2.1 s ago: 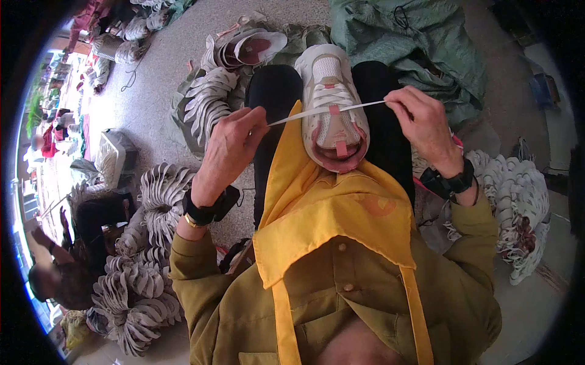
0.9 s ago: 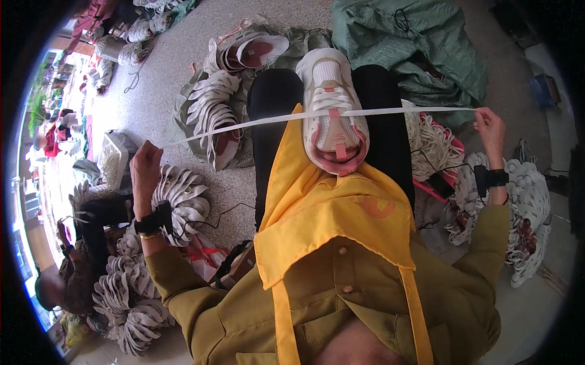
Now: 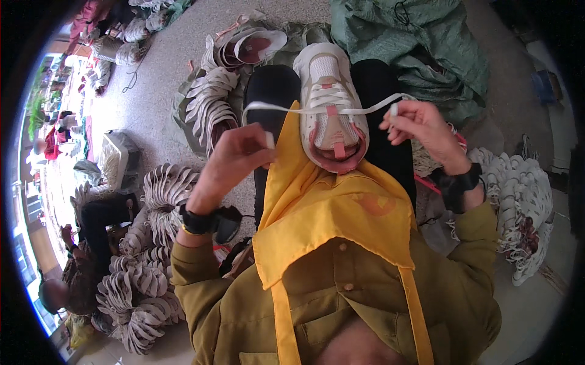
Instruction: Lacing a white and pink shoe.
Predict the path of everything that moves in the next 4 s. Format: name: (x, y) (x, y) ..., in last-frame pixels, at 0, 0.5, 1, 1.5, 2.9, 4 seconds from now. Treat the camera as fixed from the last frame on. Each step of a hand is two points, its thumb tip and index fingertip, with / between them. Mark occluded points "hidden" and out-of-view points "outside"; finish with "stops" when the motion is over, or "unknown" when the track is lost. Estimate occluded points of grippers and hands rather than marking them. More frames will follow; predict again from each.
left hand: (274, 152)/(268, 153) (297, 110)/(288, 115) (305, 117)/(294, 117) (301, 117)/(293, 117) (305, 115)/(299, 113) (310, 126)/(305, 116)
right hand: (392, 117)/(384, 116) (369, 103)/(364, 101) (371, 106)/(368, 102) (364, 108)/(364, 105) (364, 127)/(358, 112) (321, 122)/(321, 115)

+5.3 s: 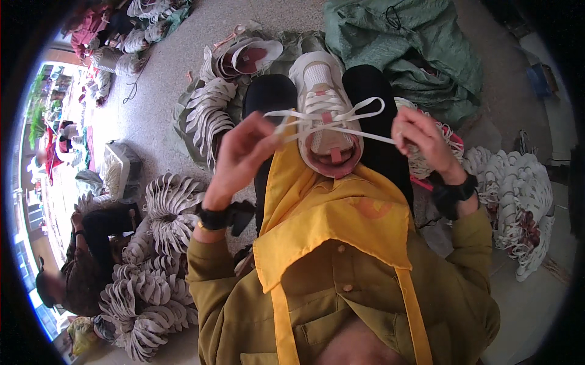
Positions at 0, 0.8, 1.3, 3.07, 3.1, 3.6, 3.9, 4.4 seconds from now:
left hand: (278, 136)/(276, 138) (290, 114)/(275, 108) (293, 132)/(283, 128) (304, 119)/(286, 115) (304, 119)/(286, 114) (293, 147)/(285, 143) (276, 147)/(272, 145) (257, 156)/(254, 155)
right hand: (400, 123)/(403, 136) (417, 129)/(420, 141) (428, 113)/(428, 126) (381, 108)/(379, 98) (372, 108)/(369, 95) (374, 100)/(373, 101) (373, 99)/(373, 99) (365, 108)/(363, 106)

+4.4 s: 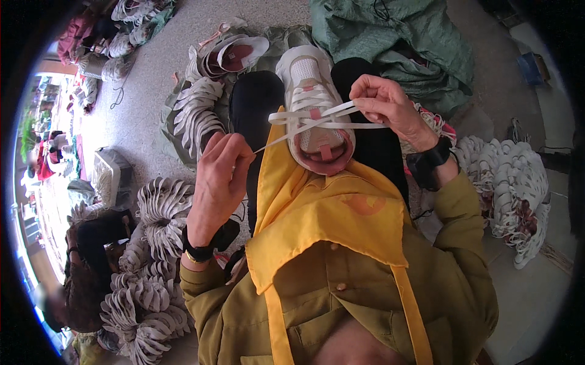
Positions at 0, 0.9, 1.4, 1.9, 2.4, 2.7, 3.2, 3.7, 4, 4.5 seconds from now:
left hand: (246, 156)/(243, 155) (247, 152)/(243, 151) (241, 147)/(237, 147) (220, 166)/(215, 166) (207, 166)/(203, 165) (210, 97)/(208, 99) (274, 136)/(267, 138) (287, 126)/(284, 121) (287, 130)/(283, 130) (290, 133)/(294, 127)
right hand: (356, 102)/(353, 100) (370, 106)/(369, 99) (378, 115)/(377, 109) (421, 110)/(419, 105) (415, 111)/(418, 108) (408, 82)/(409, 87) (364, 123)/(363, 127) (365, 114)/(364, 116) (366, 112)/(366, 112) (364, 112)/(363, 109)

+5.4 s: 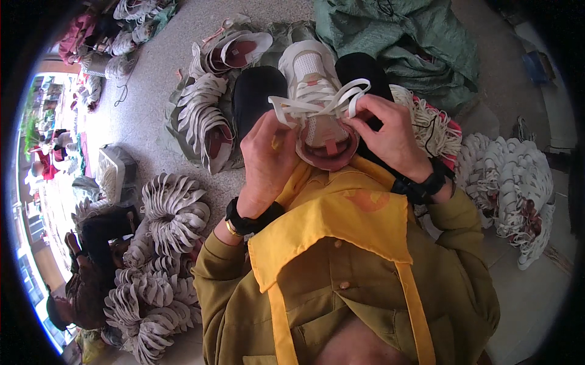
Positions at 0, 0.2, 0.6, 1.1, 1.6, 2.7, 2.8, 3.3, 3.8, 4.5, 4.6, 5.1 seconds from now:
left hand: (292, 128)/(291, 117) (295, 129)/(291, 118) (301, 136)/(290, 128) (298, 131)/(289, 120) (298, 131)/(286, 120) (298, 130)/(284, 120) (297, 127)/(283, 118) (290, 120)/(280, 116) (289, 125)/(284, 127) (283, 124)/(275, 120) (283, 126)/(273, 119) (332, 157)/(337, 143)
right hand: (349, 117)/(356, 109) (356, 116)/(365, 106) (356, 128)/(357, 114) (359, 131)/(354, 121) (334, 161)/(333, 152) (362, 157)/(367, 155) (365, 135)/(368, 134) (359, 112)/(361, 110) (357, 119)/(359, 114) (360, 109)/(358, 104) (361, 108)/(360, 103) (359, 113)/(353, 105)

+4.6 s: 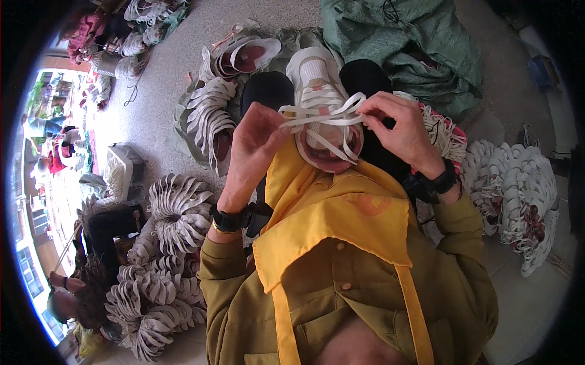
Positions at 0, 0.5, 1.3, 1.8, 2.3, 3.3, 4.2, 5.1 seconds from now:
white and pink shoe upper: (323, 109) (321, 105) (322, 96) (321, 96) (323, 103) (323, 108) (323, 110) (317, 108)
white shoelace: (323, 116) (322, 114) (333, 107) (332, 104) (325, 112) (324, 114) (322, 113) (312, 93)
left hand: (289, 129)/(279, 123) (336, 160)/(340, 147) (354, 156)/(353, 137) (341, 143)/(337, 131) (342, 159)/(340, 142) (314, 144)/(309, 139) (302, 160)/(287, 159) (323, 168)/(320, 152)
right hand: (365, 113)/(363, 108) (362, 118)/(357, 110) (371, 116)/(372, 111) (368, 116)/(368, 108) (359, 118)/(366, 112) (350, 124)/(360, 119) (355, 128)/(362, 115) (348, 107)/(362, 105)

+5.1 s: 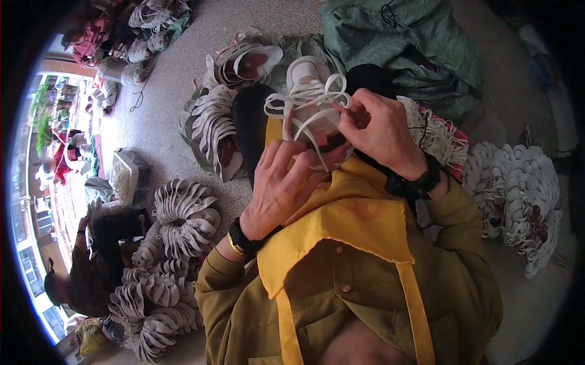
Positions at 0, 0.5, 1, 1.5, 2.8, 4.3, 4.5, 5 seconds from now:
white and pink shoe upper: (314, 115) (279, 119) (267, 114) (279, 116) (278, 101) (298, 50) (301, 52) (311, 78)
white shoelace: (309, 100) (253, 103) (240, 92) (250, 92) (249, 103) hidden hidden hidden
stack of white and pink shoe uppers: hidden (317, 110) (309, 114) (319, 115) (300, 77) (313, 118) stops
left hand: (321, 173)/(317, 157) (288, 169)/(267, 149) (264, 165)/(238, 147) (276, 173)/(250, 153) (287, 159)/(289, 134) (304, 56)/(292, 45) (312, 62)/(300, 53) (320, 80)/(313, 80)
right hand: (344, 113)/(357, 111) (353, 133)/(357, 125) (334, 148)/(339, 110) (331, 155)/(329, 126) (322, 113)/(306, 98) (370, 76)/(368, 67) stops

